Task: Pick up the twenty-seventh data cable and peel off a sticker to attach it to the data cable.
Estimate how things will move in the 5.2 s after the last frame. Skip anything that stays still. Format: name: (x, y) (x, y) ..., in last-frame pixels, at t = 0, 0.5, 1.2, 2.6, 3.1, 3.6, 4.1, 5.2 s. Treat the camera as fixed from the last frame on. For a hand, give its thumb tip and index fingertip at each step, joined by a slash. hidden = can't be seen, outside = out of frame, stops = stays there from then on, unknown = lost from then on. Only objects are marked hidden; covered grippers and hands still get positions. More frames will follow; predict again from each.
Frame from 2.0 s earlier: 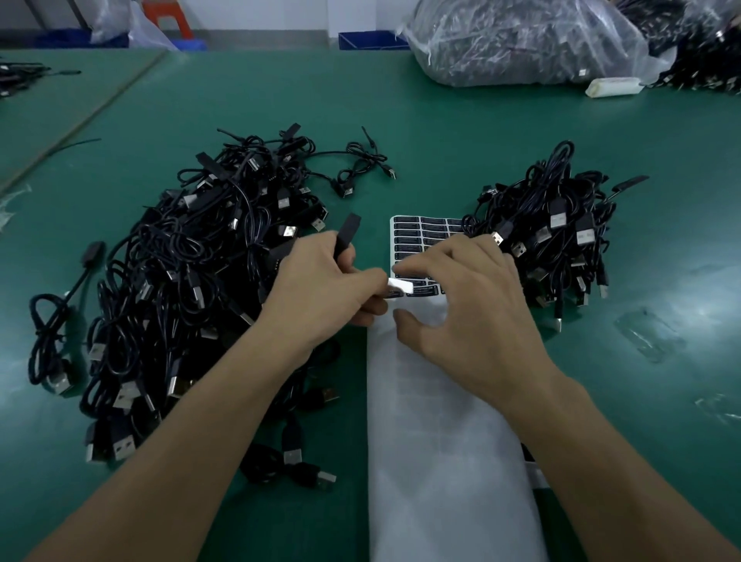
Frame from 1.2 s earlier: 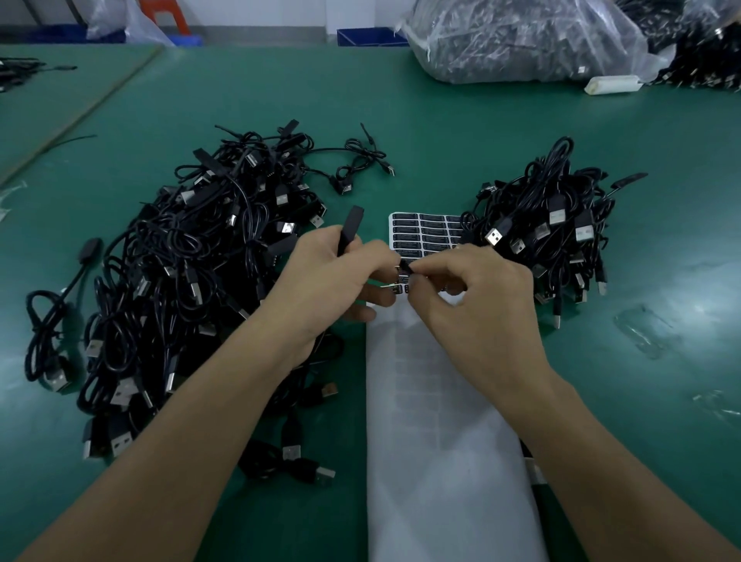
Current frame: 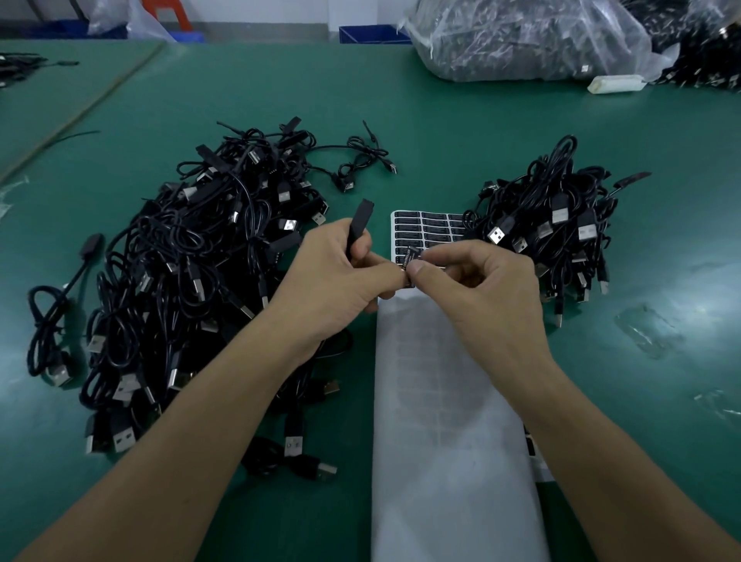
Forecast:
black bundled USB data cable: (360, 225) (385, 222) (372, 337) (374, 341) stops
small black label sticker: (411, 256) (429, 256) (424, 245) stops
left hand: (401, 279)/(361, 255) (391, 244)/(393, 263) (418, 282)/(424, 262) (423, 283)/(414, 266) (424, 285)/(416, 269) (428, 282)/(418, 272) (425, 280)/(416, 267) (420, 270)/(419, 273)
right hand: (410, 258)/(416, 259) (437, 249)/(431, 263) (432, 241)/(425, 248) (427, 246)/(420, 253) (427, 246)/(421, 253) (432, 247)/(425, 253) (428, 243)/(419, 254) (431, 249)/(425, 255)

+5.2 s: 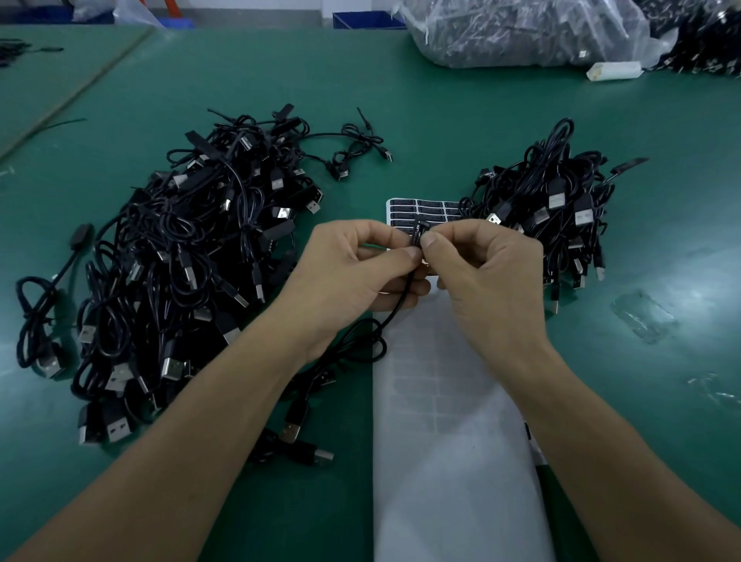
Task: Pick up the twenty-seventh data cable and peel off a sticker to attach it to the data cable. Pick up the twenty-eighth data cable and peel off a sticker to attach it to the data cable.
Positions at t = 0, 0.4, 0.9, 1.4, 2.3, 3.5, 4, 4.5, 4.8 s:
black bundled USB data cable: (373, 334) (373, 336) (373, 336) (382, 300) (584, 130) hidden hidden hidden hidden
black bundled USB data cable: hidden hidden hidden hidden hidden (285, 222) (390, 250) (420, 233) (421, 229)
small black label sticker: (417, 234) (417, 231) (399, 202) (376, 165) hidden hidden hidden hidden hidden
left hand: (416, 257)/(415, 260) (411, 260)/(415, 269) (425, 264)/(415, 270) (392, 177)/(389, 199) (312, 203)/(333, 210) (246, 216)/(279, 175) (390, 274)/(423, 202) (396, 253)/(392, 253) (417, 231)/(413, 256)
right hand: (427, 235)/(421, 242) (416, 239)/(438, 224) (421, 225)/(414, 240) (345, 308)/(356, 289) (594, 95)/(610, 88) (416, 261)/(407, 269) (434, 216)/(429, 198) (447, 227)/(444, 210) (440, 236)/(437, 216)

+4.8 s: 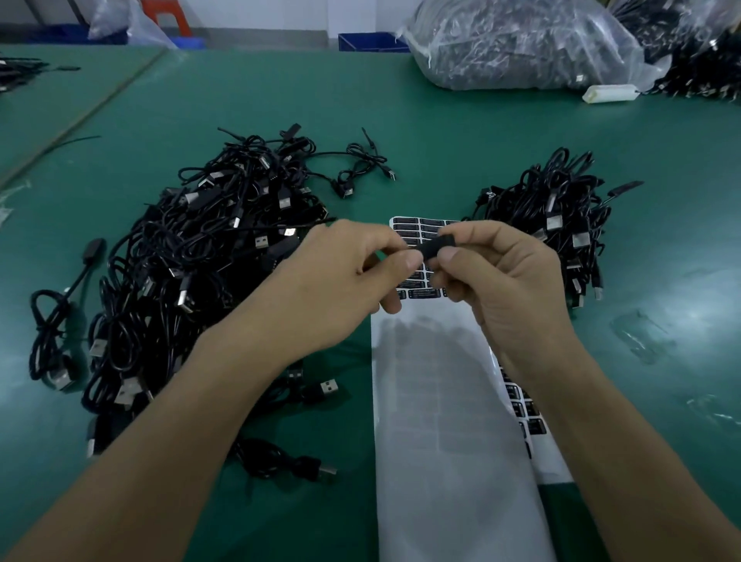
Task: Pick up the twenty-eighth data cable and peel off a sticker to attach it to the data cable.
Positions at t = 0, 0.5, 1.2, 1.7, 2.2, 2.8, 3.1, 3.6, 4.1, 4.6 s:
black bundled USB data cable: (424, 250) (409, 242) (405, 237) (378, 216) (394, 228) (376, 221) (358, 218) (373, 232) (410, 246) (420, 266)
small black label sticker: (424, 293) (424, 293) (426, 283) (417, 273) (418, 271) (410, 276) (414, 270) (415, 280) (447, 243) (433, 253)
white sticker backing sheet: (447, 429) (447, 427) (441, 427) (457, 422) (429, 424) (427, 422) (446, 427) (456, 436) stops
left hand: (419, 252)/(416, 276) (401, 243)/(393, 286) (423, 287)/(389, 284) (405, 281)/(362, 267) (422, 281)/(384, 279) (394, 276)/(356, 269) (393, 278)/(344, 264) (411, 276)/(358, 272) (392, 245)/(408, 282) (407, 270)/(422, 266)
right hand: (442, 257)/(439, 237) (431, 314)/(468, 282) (402, 318)/(429, 275) (438, 274)/(446, 257) (429, 271)/(446, 260) (445, 279)/(459, 266) (454, 274)/(458, 260) (419, 283)/(419, 281) (438, 250)/(444, 255) (428, 260)/(430, 261)

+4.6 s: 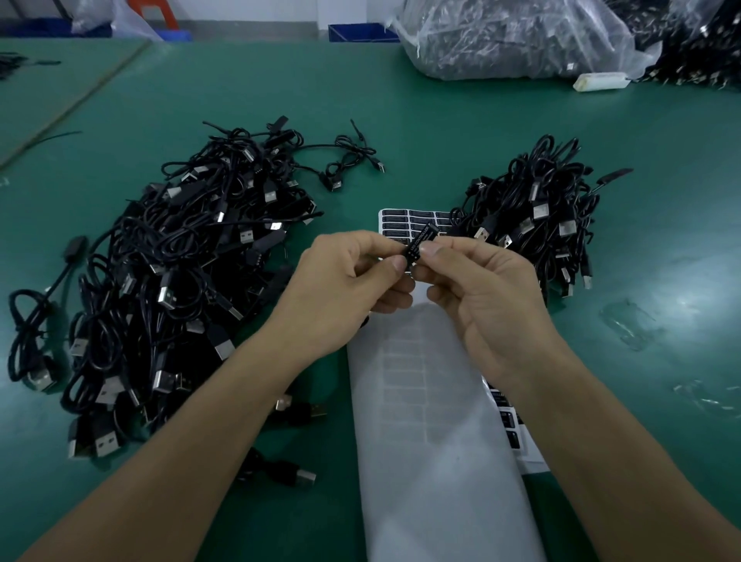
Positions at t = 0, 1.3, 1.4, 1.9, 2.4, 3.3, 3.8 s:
black bundled USB data cable: (409, 257) (373, 322) (373, 323) (372, 327) (370, 327) (409, 235) (373, 270)
small black label sticker: (420, 242) (416, 248) (416, 249) (413, 248) (416, 243) (412, 232) (350, 116)
left hand: (395, 261)/(411, 256) (403, 268)/(420, 257) (403, 269)/(417, 256) (403, 272)/(410, 272) (402, 274)/(411, 279) (410, 251)/(400, 255) (370, 136)/(373, 137)
right hand: (416, 250)/(417, 251) (421, 247)/(417, 250) (420, 248)/(416, 251) (416, 250)/(412, 252) (409, 251)/(450, 217) (441, 219)/(413, 223) (352, 299)/(351, 298)

